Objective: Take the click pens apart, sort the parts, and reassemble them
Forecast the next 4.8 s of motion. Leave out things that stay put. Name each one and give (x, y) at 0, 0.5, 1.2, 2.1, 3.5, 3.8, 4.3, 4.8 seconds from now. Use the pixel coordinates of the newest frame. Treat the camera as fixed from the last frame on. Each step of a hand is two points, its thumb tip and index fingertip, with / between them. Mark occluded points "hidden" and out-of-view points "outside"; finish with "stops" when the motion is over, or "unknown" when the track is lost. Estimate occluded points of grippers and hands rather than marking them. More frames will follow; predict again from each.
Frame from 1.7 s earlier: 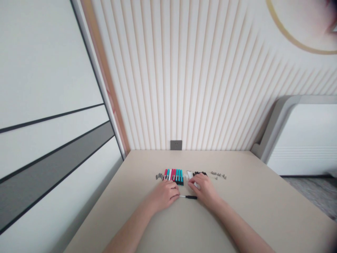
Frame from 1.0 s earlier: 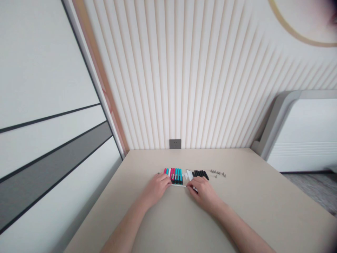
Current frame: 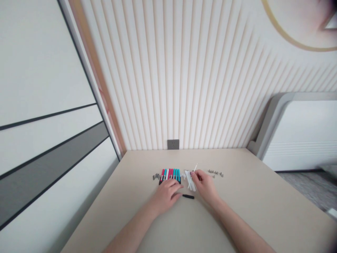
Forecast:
white ink refill: (194, 170) (192, 182) hidden hidden (192, 183) stops
black pen grip section: (188, 197) (188, 197) (188, 197) (185, 196) (193, 173) (207, 170) (208, 174) (207, 175)
left hand: (182, 195)/(184, 190) (182, 198)/(187, 198) (181, 196)/(186, 198) (158, 173)/(162, 174) stops
right hand: (191, 174)/(192, 181) (192, 176)/(193, 181) (188, 188)/(187, 186) (186, 198)/(183, 197) (197, 172)/(196, 172) (210, 172)/(208, 171) (208, 175)/(210, 177) (205, 171)/(204, 175)

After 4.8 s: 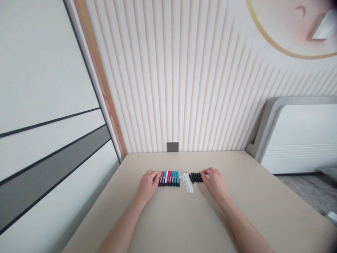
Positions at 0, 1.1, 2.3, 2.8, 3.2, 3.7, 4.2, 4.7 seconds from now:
teal click pen barrel: (164, 179) (164, 179) (164, 179) (162, 182) (164, 181) (161, 195) (161, 194) (161, 200)
left hand: (158, 175)/(162, 175) (158, 176)/(161, 175) (164, 187)/(166, 179) (164, 189)/(167, 182) (164, 188)/(168, 182) (164, 182)/(166, 180) (165, 188)/(162, 190) (165, 187)/(165, 188)
right hand: (203, 173)/(202, 176) (188, 184)/(192, 192) (188, 186)/(192, 193) (189, 185)/(193, 193) (188, 185)/(192, 192) (187, 187)/(184, 183) (185, 182)/(181, 180) (186, 182)/(182, 179)

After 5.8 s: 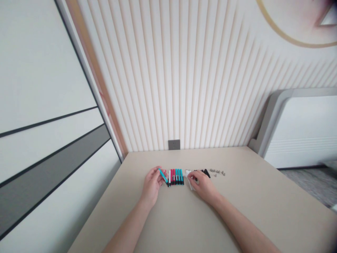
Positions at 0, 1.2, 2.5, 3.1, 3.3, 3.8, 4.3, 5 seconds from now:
teal click pen barrel: (164, 178) (178, 187) (176, 179) (177, 182) stops
left hand: (161, 169)/(161, 168) (177, 190)/(183, 185) (174, 182)/(175, 181) (174, 185)/(175, 184) stops
right hand: (191, 178)/(189, 179) (187, 185)/(184, 184) (189, 186)/(188, 185) (198, 181)/(196, 183) (197, 182)/(195, 184) (196, 182)/(195, 185) (200, 182)/(198, 188) (202, 180)/(201, 184)

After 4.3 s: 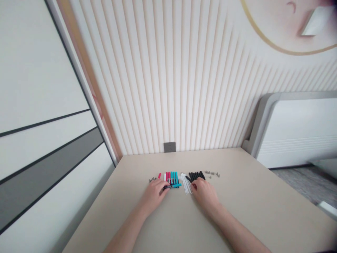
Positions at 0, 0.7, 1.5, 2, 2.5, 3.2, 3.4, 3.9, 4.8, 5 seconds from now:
white ink refill: (190, 184) (190, 185) (195, 174) (192, 176) (189, 183) (185, 183) stops
right hand: (195, 185)/(194, 190) (197, 182)/(196, 186) (191, 176)/(191, 177) (188, 179)/(188, 179) (184, 185)/(183, 177) (186, 184)/(186, 186) (186, 185)/(186, 188) (187, 182)/(186, 191) (188, 184)/(188, 187) (189, 183)/(188, 187)

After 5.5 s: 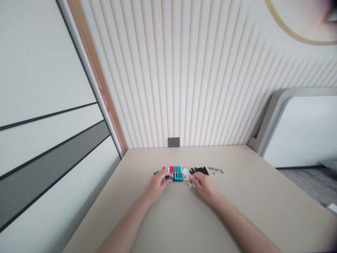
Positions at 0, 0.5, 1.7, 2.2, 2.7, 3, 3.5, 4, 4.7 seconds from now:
teal click pen barrel: (174, 179) (172, 175) (170, 171) (163, 166) (152, 162) (152, 164) (155, 164) (156, 163) (172, 172)
white ink refill: (187, 179) (186, 175) (183, 169) (176, 164) (165, 159) (164, 159) (167, 160) (168, 158) (184, 171)
left hand: (171, 179)/(173, 178) (170, 176)/(170, 175) (167, 172)/(168, 172) (160, 168)/(161, 167) (149, 165)/(150, 164) (148, 168)/(150, 166) (152, 167)/(153, 166) (154, 167)/(155, 165) (168, 175)/(169, 173)
right hand: (191, 176)/(191, 183) (193, 179)/(190, 180) (205, 170)/(202, 170) (195, 175)/(192, 175) (167, 179)/(164, 177) (153, 175)/(153, 175) (154, 173)/(154, 172) (155, 179)/(155, 180) (195, 169)/(194, 169)

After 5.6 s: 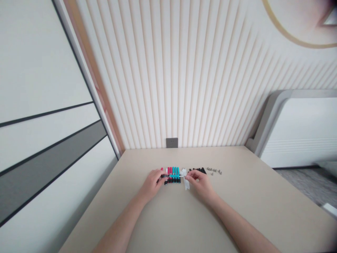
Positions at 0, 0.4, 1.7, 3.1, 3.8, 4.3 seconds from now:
black pen grip section: (192, 175) (192, 175) (193, 169) (186, 179) stops
right hand: (186, 176)/(187, 179) (194, 176)/(191, 174) (192, 170)/(192, 172) (184, 182)/(184, 181) (188, 177)/(187, 179) (188, 177)/(188, 182)

